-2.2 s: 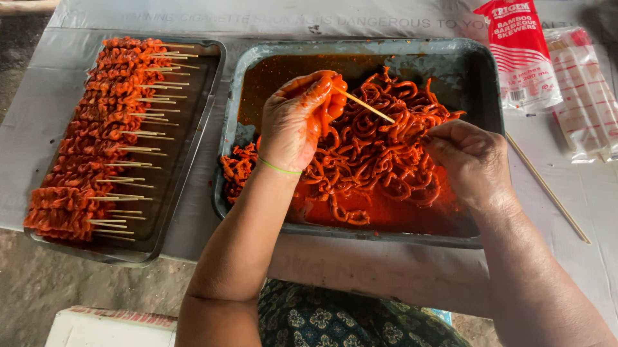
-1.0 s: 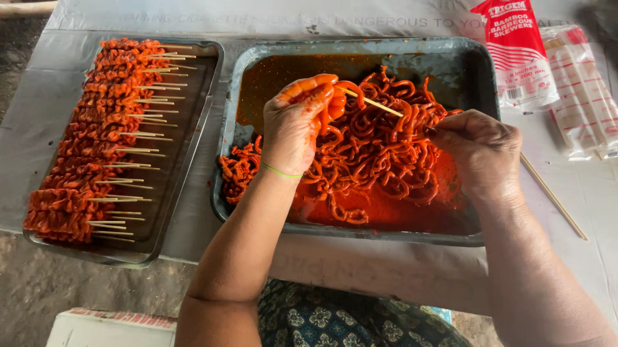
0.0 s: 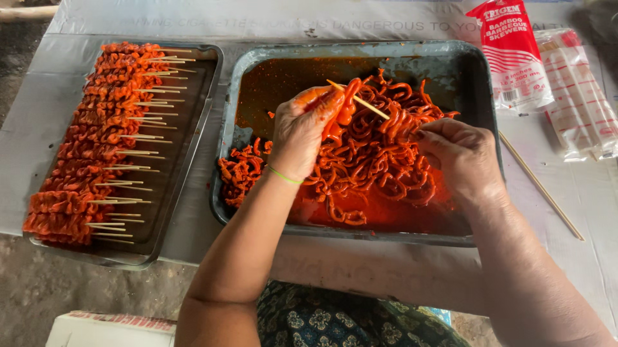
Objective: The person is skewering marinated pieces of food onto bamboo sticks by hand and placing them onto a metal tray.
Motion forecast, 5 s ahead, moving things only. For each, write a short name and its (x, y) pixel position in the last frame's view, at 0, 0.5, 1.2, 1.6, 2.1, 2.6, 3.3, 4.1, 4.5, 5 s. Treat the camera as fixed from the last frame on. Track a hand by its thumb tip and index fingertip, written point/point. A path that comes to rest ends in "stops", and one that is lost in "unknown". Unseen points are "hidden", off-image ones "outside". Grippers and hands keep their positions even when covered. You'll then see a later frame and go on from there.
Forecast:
bamboo skewer threaded with intestine: (386, 118) (393, 118) (389, 116) (389, 112) (399, 110) (395, 115) (389, 118) (397, 116) (397, 116) (389, 119)
left hand: (336, 99)/(345, 91) (325, 91)/(331, 86) (330, 91)/(336, 85) (341, 100)/(351, 93) (330, 92)/(332, 84) (321, 91)/(323, 80) (332, 97)/(334, 89) (323, 92)/(329, 83) (323, 95)/(327, 85) (335, 99)/(340, 90)
right hand: (421, 137)/(419, 133) (431, 137)/(433, 128) (424, 136)/(426, 129) (424, 137)/(422, 130) (438, 133)/(439, 122) (433, 138)/(432, 127) (421, 142)/(421, 131) (435, 135)/(435, 125) (434, 136)/(435, 126) (421, 141)/(420, 132)

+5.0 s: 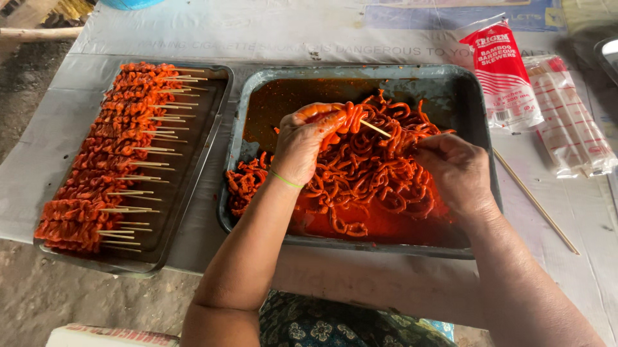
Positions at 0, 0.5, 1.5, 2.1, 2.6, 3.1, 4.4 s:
left hand: (338, 115)/(343, 107) (332, 111)/(336, 106) (334, 112)/(338, 104) (327, 108)/(331, 100) (327, 108)/(330, 102) (332, 113)/(333, 104) (327, 115)/(331, 105)
right hand: (418, 156)/(417, 147) (425, 154)/(423, 145) (421, 154)/(419, 147) (430, 151)/(434, 141) (428, 152)/(429, 142) (424, 153)/(424, 145) (433, 149)/(436, 139)

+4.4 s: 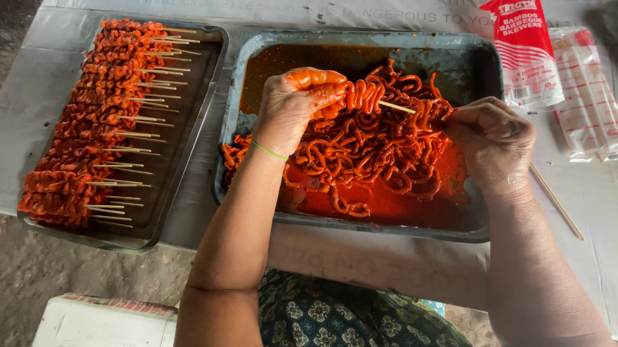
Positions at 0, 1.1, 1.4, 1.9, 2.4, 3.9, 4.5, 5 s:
bamboo skewer threaded with intestine: (410, 111) (403, 114) (393, 113) (383, 115) (382, 110) (501, 84) (515, 65) (484, 55)
red marinated intestine strand: (359, 96) (356, 98) (353, 90) (363, 96) (375, 108) hidden (512, 51) (482, 38)
red marinated intestine strand: hidden hidden hidden hidden hidden (344, 107) (365, 66) (353, 73)
left hand: (334, 87)/(338, 76) (342, 87)/(342, 74) (335, 77)/(338, 71) (350, 86)/(353, 79) (378, 109)/(380, 98) (345, 103)/(348, 99) (326, 17)/(325, 12) unknown
right hand: (446, 128)/(450, 118) (439, 132)/(442, 123) (422, 136)/(427, 129) (411, 140)/(415, 140) (416, 138)/(420, 138) (506, 92)/(508, 100) (514, 92)/(517, 100) (490, 99)/(490, 105)

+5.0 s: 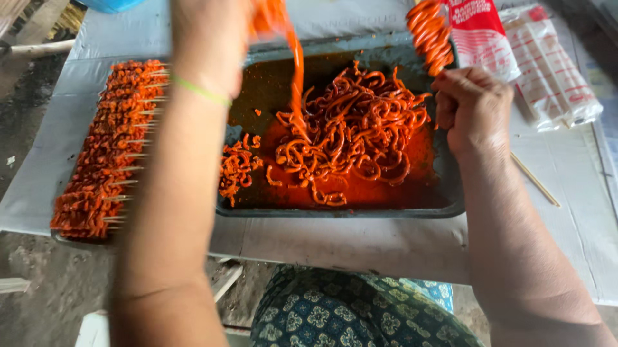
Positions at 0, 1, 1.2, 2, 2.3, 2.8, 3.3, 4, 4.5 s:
bamboo skewer threaded with intestine: (431, 39) (357, 91) (359, 92) (370, 83) (365, 91) (360, 90) (372, 81) (371, 87) (364, 90)
red marinated intestine strand: (426, 24) (353, 90) (355, 90) (367, 81) (361, 90) (355, 89) (369, 79) (365, 87) (358, 89)
red marinated intestine strand: (311, 69) (299, 82) (301, 82) (308, 81) (306, 83) (309, 85) (320, 80) (308, 87) (312, 86)
right hand: (445, 78)/(446, 83) (392, 111)/(395, 118) (393, 111)/(395, 118) (406, 99)/(412, 99) (403, 105)/(409, 104) (395, 106)/(400, 106) (407, 100)/(412, 99) (411, 103)/(417, 97) (398, 107)/(405, 103)

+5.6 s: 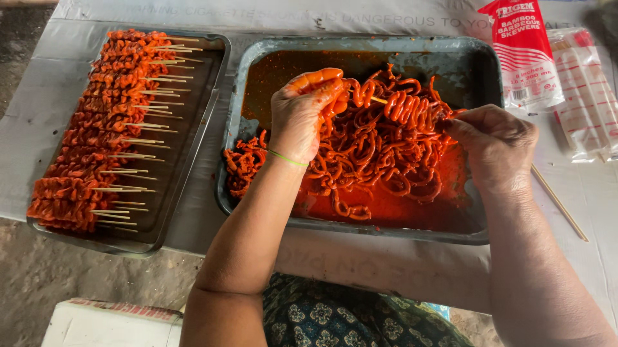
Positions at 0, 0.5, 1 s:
bamboo skewer threaded with intestine: (407, 109) (403, 109) (394, 110)
red marinated intestine strand: (402, 107) (397, 107) (388, 106)
left hand: (335, 82)/(336, 71) (336, 81)/(336, 70) (346, 84)/(350, 78)
right hand: (451, 125)/(455, 121) (443, 125)/(449, 124) (429, 129)/(435, 133)

